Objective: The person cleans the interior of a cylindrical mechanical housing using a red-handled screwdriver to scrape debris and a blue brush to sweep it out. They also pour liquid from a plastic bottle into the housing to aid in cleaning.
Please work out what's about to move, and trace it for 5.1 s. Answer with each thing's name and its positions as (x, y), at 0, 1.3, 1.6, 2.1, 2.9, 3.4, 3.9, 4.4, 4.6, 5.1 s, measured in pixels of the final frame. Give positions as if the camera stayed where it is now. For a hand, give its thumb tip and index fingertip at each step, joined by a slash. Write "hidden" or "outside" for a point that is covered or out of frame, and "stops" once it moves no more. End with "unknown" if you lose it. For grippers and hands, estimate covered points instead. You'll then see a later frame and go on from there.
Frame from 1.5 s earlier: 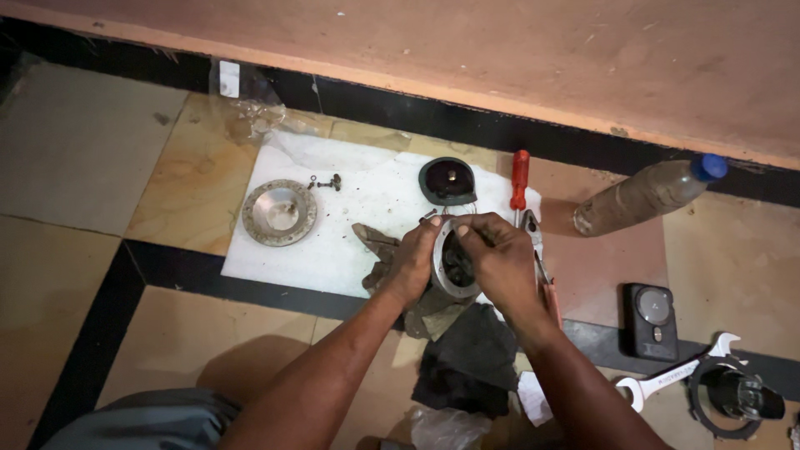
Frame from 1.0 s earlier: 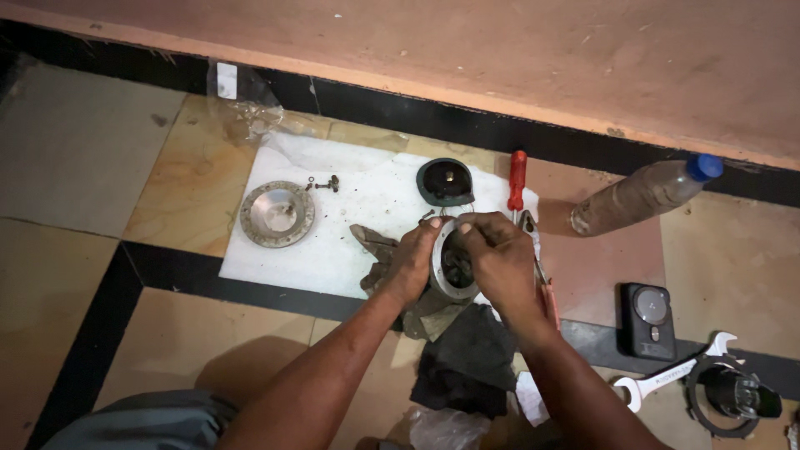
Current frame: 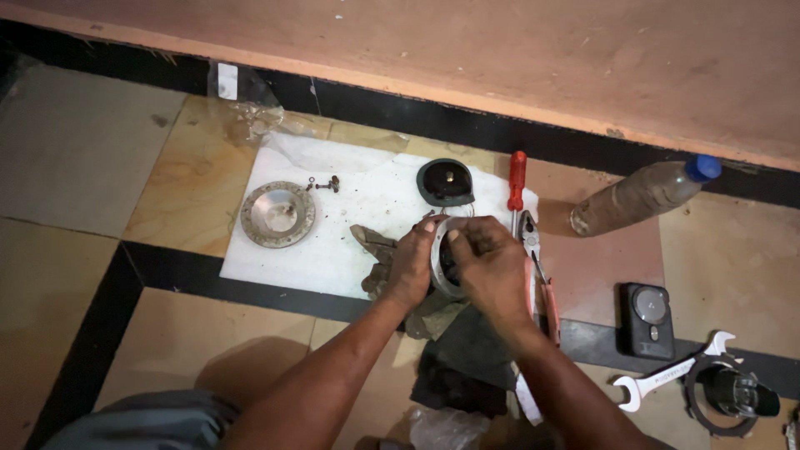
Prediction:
left hand: (428, 225)/(452, 221) (433, 229)/(452, 223) (433, 229)/(452, 222) (432, 227)/(452, 223) (418, 206)/(460, 220) (431, 211)/(470, 235) (438, 216)/(472, 235) (440, 216)/(466, 248) (432, 222)/(452, 233) (437, 221)/(459, 235)
right hand: (455, 231)/(456, 225) (465, 233)/(459, 227) (464, 231)/(461, 225) (474, 223)/(477, 216) (466, 232)/(467, 226) (465, 233)/(466, 222) (449, 242)/(451, 231) (449, 244)/(450, 233) (437, 266)/(435, 255) (431, 265)/(431, 251)

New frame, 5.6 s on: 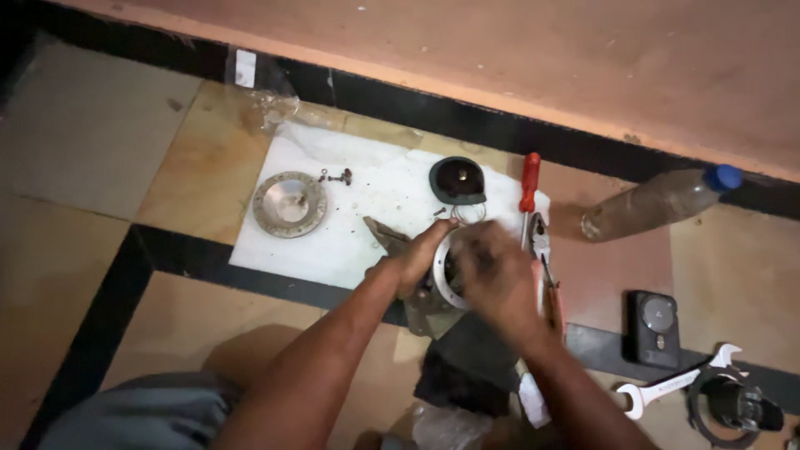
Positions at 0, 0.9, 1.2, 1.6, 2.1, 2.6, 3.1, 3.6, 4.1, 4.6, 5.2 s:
left hand: (448, 221)/(467, 250) (443, 215)/(473, 242) (441, 216)/(471, 240) (439, 215)/(468, 238) (439, 212)/(468, 244) (442, 213)/(458, 223) (444, 224)/(460, 244) (441, 225)/(462, 255) (440, 229)/(462, 260) (435, 226)/(460, 251) (439, 226)/(466, 249)
right hand: (457, 244)/(460, 235) (461, 234)/(464, 229) (460, 235)/(457, 231) (456, 242)/(455, 234) (457, 241)/(459, 233) (440, 263)/(438, 250) (449, 239)/(454, 230) (456, 236)/(457, 228) (456, 237)/(459, 233) (451, 246)/(449, 235) (455, 238)/(455, 234)

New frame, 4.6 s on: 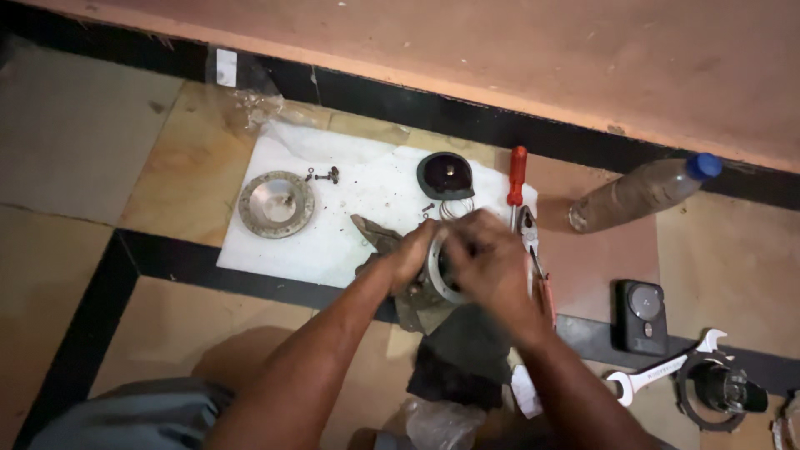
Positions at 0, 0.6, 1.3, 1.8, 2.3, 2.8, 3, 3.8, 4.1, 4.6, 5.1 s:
cylindrical metal housing with flanged rim: (450, 262) (451, 266) (448, 259) (429, 223) (396, 203) (444, 231) (439, 221) (457, 243) (421, 210) (453, 246) (404, 199)
dirty olive-green rag: (416, 305) (415, 310) (416, 305) (427, 288) (432, 276) (429, 308) (431, 298) (457, 305) (448, 281) (459, 295) (425, 278)
small blue-backed sandpaper strip: hidden hidden hidden (474, 220) (492, 241) stops
left hand: (429, 222)/(454, 246) (432, 222)/(459, 244) (429, 219)/(463, 236) (388, 194)/(444, 213) (335, 178)/(381, 162) (410, 205)/(448, 203) (397, 198)/(447, 204) (420, 215)/(460, 205) (374, 187)/(419, 179) (417, 210)/(460, 211) (346, 188)/(379, 168)
right hand: (443, 242)/(441, 231) (447, 233)/(447, 229) (453, 236)/(451, 231) (478, 220)/(478, 214) (451, 261)/(457, 232) (440, 271)/(441, 254) (420, 280)/(418, 263) (506, 227)/(511, 227) (504, 224)/(505, 223) (485, 228)/(496, 220) (411, 315)/(409, 303)

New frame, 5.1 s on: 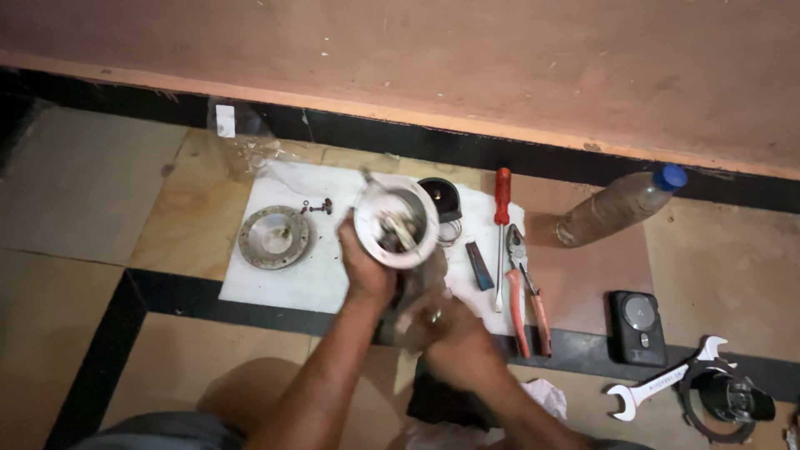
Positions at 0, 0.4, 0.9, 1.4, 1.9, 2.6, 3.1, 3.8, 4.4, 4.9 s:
cylindrical metal housing with flanged rim: (396, 222) (440, 249) (432, 258) (428, 257) (431, 262) (434, 265) (431, 266) (438, 270) (433, 258) (435, 259)
dirty olive-green rag: (419, 297) (403, 341) stops
small blue-backed sandpaper strip: (479, 265) (485, 255) (492, 245) (460, 267) (454, 287) (460, 281) (460, 271) (465, 258) (444, 291) (456, 263)
left hand: (340, 215)/(372, 195) (402, 218)/(439, 219) (394, 237)/(428, 233) (390, 235)/(427, 229) (397, 235)/(433, 236) (403, 234)/(433, 236) (401, 233)/(438, 234) (405, 237)/(438, 239) (395, 232)/(429, 227) (400, 231)/(437, 232)
right hand: (409, 336)/(408, 324) (478, 261)/(495, 247) (508, 262)/(500, 256) (468, 275)/(470, 279) (468, 270)/(474, 278) (466, 262)/(477, 285) (473, 269)/(477, 277) (478, 250)/(485, 258) (460, 279)/(472, 280) (459, 261)/(471, 265)

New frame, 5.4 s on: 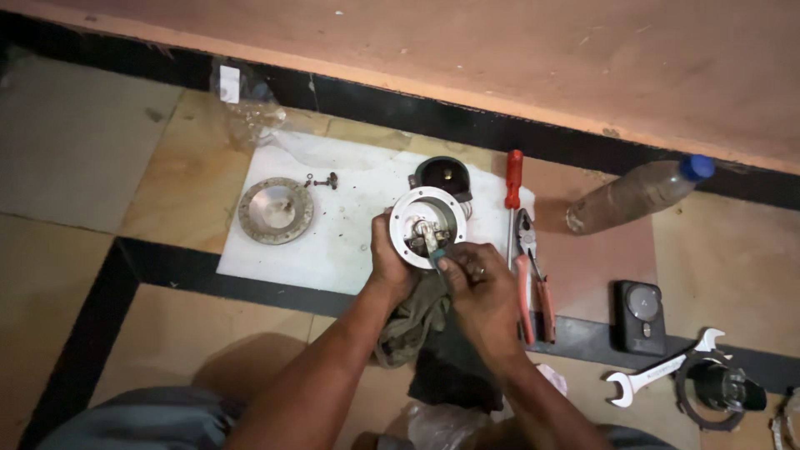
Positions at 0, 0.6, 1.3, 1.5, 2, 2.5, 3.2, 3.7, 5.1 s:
small blue-backed sandpaper strip: (439, 257) (460, 244) (437, 266) (449, 255) (461, 245) (465, 241) (449, 258) (469, 240) (463, 234)
left hand: (391, 211)/(426, 202) (385, 210)/(420, 201) (386, 208)/(422, 199) (385, 217)/(421, 207) (386, 211)/(419, 202) (386, 207)/(422, 199) (388, 208)/(427, 201) (394, 210)/(430, 205) (412, 217)/(429, 188)

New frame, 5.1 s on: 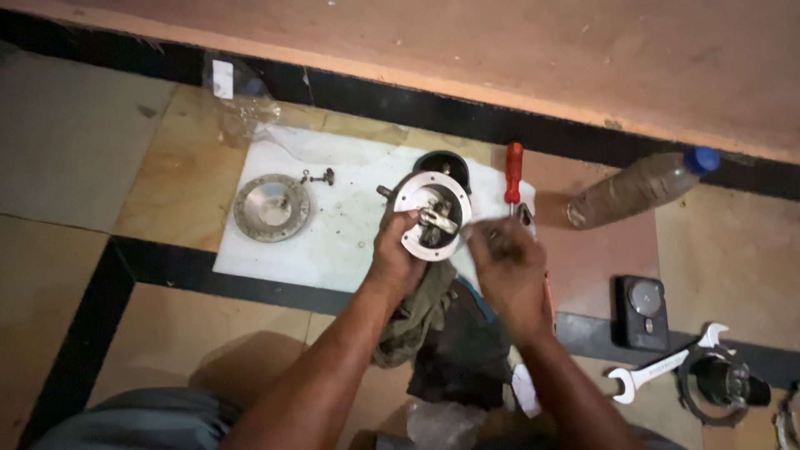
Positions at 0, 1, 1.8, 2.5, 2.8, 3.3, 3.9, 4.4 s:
small blue-backed sandpaper strip: (465, 233) (466, 230) (474, 236) (467, 231) (465, 237) (471, 228) (451, 249) (477, 225)
right hand: (460, 241)/(463, 239) (459, 237)/(467, 239) (467, 238)/(474, 239) (465, 238)/(470, 237) (456, 236)/(464, 238) (464, 233)/(472, 232) (447, 239)/(455, 239) (466, 232)/(480, 239)

